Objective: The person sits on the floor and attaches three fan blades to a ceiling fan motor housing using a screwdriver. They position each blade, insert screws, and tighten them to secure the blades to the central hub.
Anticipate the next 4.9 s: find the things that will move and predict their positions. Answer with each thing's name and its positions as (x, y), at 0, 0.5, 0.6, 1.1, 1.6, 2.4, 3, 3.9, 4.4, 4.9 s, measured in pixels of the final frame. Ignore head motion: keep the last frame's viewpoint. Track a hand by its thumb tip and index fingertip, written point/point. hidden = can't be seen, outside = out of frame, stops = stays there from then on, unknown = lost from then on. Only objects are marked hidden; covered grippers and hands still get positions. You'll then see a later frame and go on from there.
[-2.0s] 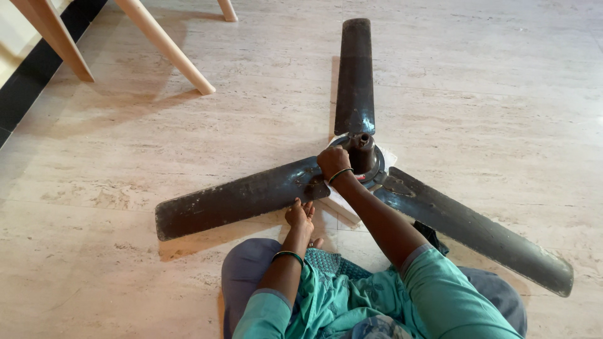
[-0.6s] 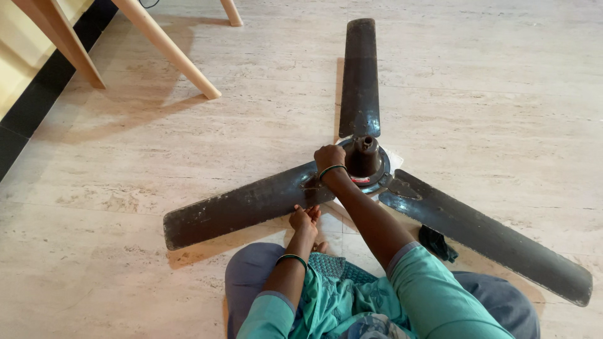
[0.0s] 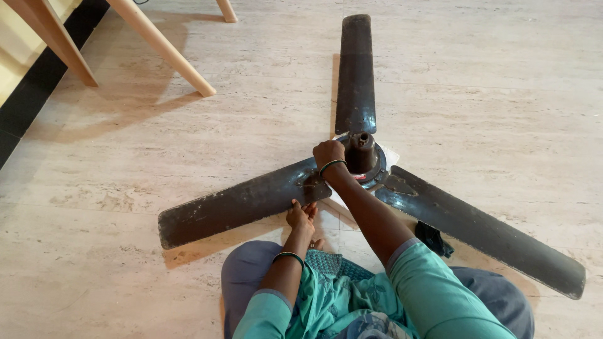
green-handled screwdriver: hidden (343, 137) (345, 136) (340, 135) (339, 137) (338, 137) (338, 135) (339, 136) (431, 238) (400, 238)
left hand: (293, 201)/(299, 203) (293, 201)/(301, 202) (293, 201)/(300, 202) (293, 201)/(298, 202) (294, 202)/(299, 202) (293, 202)/(299, 203) (292, 201)/(300, 203) (292, 199)/(301, 200) (289, 194)/(302, 198) (330, 212)/(326, 213)
right hand: (326, 157)/(325, 157) (326, 155)/(326, 155) (329, 153)/(331, 152) (329, 167)/(338, 157) (325, 158)/(332, 156) (323, 164)/(331, 158) (322, 163)/(331, 161) (326, 155)/(331, 155) (420, 237)/(430, 238) (393, 241)/(401, 236)

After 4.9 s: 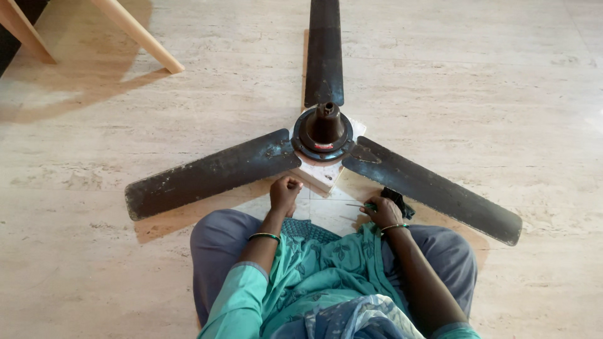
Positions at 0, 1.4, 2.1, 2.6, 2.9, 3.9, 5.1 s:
green-handled screwdriver: (367, 206) (366, 200) (366, 201) (367, 202) (366, 202) (325, 124) (340, 154)
left hand: (301, 184)/(298, 186) (335, 177)/(337, 178) (333, 174)/(336, 173) (330, 176)/(331, 171) (291, 183)/(294, 182) (270, 171)/(279, 178) (277, 170)/(287, 177)
right hand: (361, 210)/(369, 205) (367, 204)/(368, 196) (368, 206)/(367, 198) (367, 206)/(368, 198) (367, 204)/(368, 197) (327, 125)/(326, 100) (338, 168)/(346, 129)

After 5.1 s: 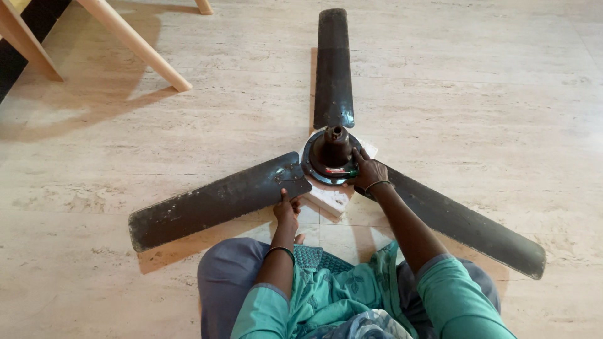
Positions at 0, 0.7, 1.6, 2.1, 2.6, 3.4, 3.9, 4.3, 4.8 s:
green-handled screwdriver: (349, 173) (346, 172) (346, 173) (371, 216) (368, 235) (376, 236) (361, 251) (360, 242) (362, 239)
small metal screw: hidden hidden hidden hidden hidden hidden (300, 204) (296, 202) (304, 176)
left hand: (284, 188)/(294, 194) (288, 189)/(295, 192) (289, 191)/(293, 194) (301, 209)/(303, 204) (334, 253)/(336, 254) (348, 232)/(346, 233) (299, 204)/(297, 196) (297, 200)/(294, 195) (305, 176)/(302, 172)
right hand: (346, 188)/(355, 148) (342, 184)/(352, 144) (343, 185)/(351, 145) (364, 218)/(374, 205) (367, 241)/(372, 235) (375, 243)/(379, 234) (362, 253)/(368, 239) (365, 240)/(370, 231) (366, 240)/(370, 231)

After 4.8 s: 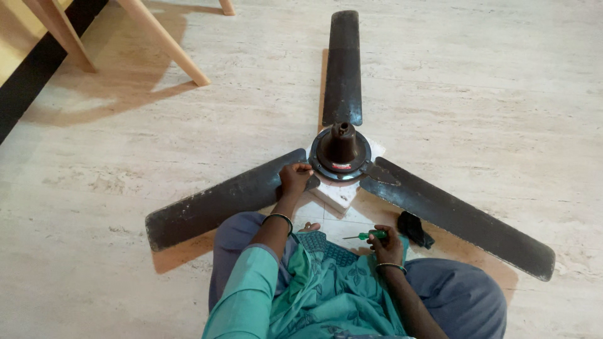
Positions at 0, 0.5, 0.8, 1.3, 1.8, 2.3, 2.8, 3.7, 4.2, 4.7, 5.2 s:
green-handled screwdriver: (367, 235) (360, 237) (359, 236) (359, 234) (357, 235) (359, 234) (362, 233) (329, 157) (327, 158) stops
left hand: (312, 171)/(309, 167) (315, 168)/(320, 166) (317, 170)/(321, 169) (321, 169)/(318, 165) (320, 169)/(318, 166) (321, 172)/(317, 162) (314, 175)/(315, 163) (278, 187)/(284, 197) (281, 190)/(283, 195) (282, 190)/(284, 195) (304, 192)/(306, 196)
right hand: (371, 236)/(376, 228) (364, 236)/(369, 229) (363, 235)/(368, 228) (363, 235)/(368, 226) (362, 234)/(368, 226) (363, 234)/(368, 225) (366, 233)/(371, 223) (332, 156)/(332, 144) (329, 156)/(330, 147) (327, 157)/(327, 147) (327, 154)/(323, 145)

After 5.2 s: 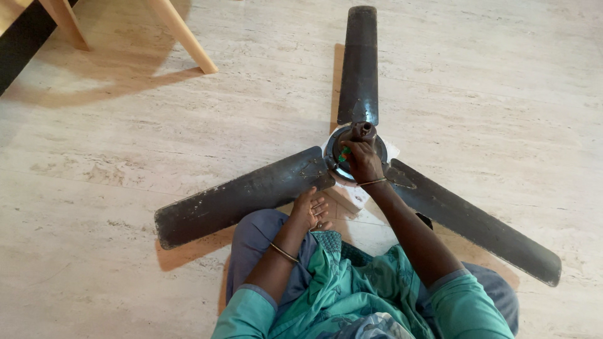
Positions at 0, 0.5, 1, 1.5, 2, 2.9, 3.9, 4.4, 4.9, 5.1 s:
green-handled screwdriver: (342, 157) (344, 154) (344, 150) (344, 150) (343, 151) (342, 150) (340, 151) (348, 153) (370, 199) (366, 234)
left hand: (313, 189)/(314, 193) (334, 179)/(330, 165) (337, 163)/(333, 162) (336, 162)/(332, 160) (335, 164)/(332, 160) (336, 164)/(332, 161) (335, 163)/(333, 160) (332, 165)/(333, 158) (329, 161)/(333, 154) (318, 149)/(321, 144)
right hand: (347, 153)/(344, 143) (348, 148)/(347, 137) (346, 148)/(346, 135) (347, 149)/(345, 137) (347, 150)/(345, 137) (343, 150)/(343, 137) (340, 149)/(339, 138) (350, 149)/(351, 138) (379, 198)/(384, 190) (374, 230)/(377, 222)

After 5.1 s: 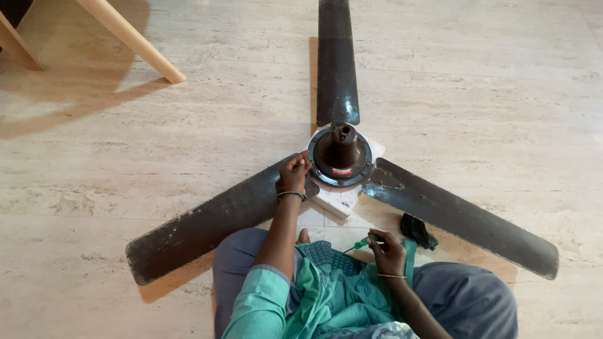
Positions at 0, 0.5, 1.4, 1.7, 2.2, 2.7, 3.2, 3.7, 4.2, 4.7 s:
green-handled screwdriver: (360, 244) (355, 241) (355, 242) (355, 242) (355, 242) (354, 240) (354, 240) (356, 213) (333, 161) (328, 163)
left hand: (305, 157)/(307, 151) (320, 172)/(320, 167) (317, 172)/(320, 173) (320, 171)/(322, 172) (323, 172)/(318, 170) (320, 171)/(317, 171) (320, 172)/(316, 170) (324, 175)/(315, 164) (324, 173)/(319, 163) (324, 173)/(319, 166)
right hand: (368, 239)/(371, 230) (363, 235)/(367, 227) (362, 235)/(365, 227) (362, 236)/(365, 228) (361, 236)/(364, 227) (361, 235)/(363, 227) (360, 235)/(363, 227) (363, 212)/(367, 202) (336, 159)/(338, 147) (332, 162)/(329, 150)

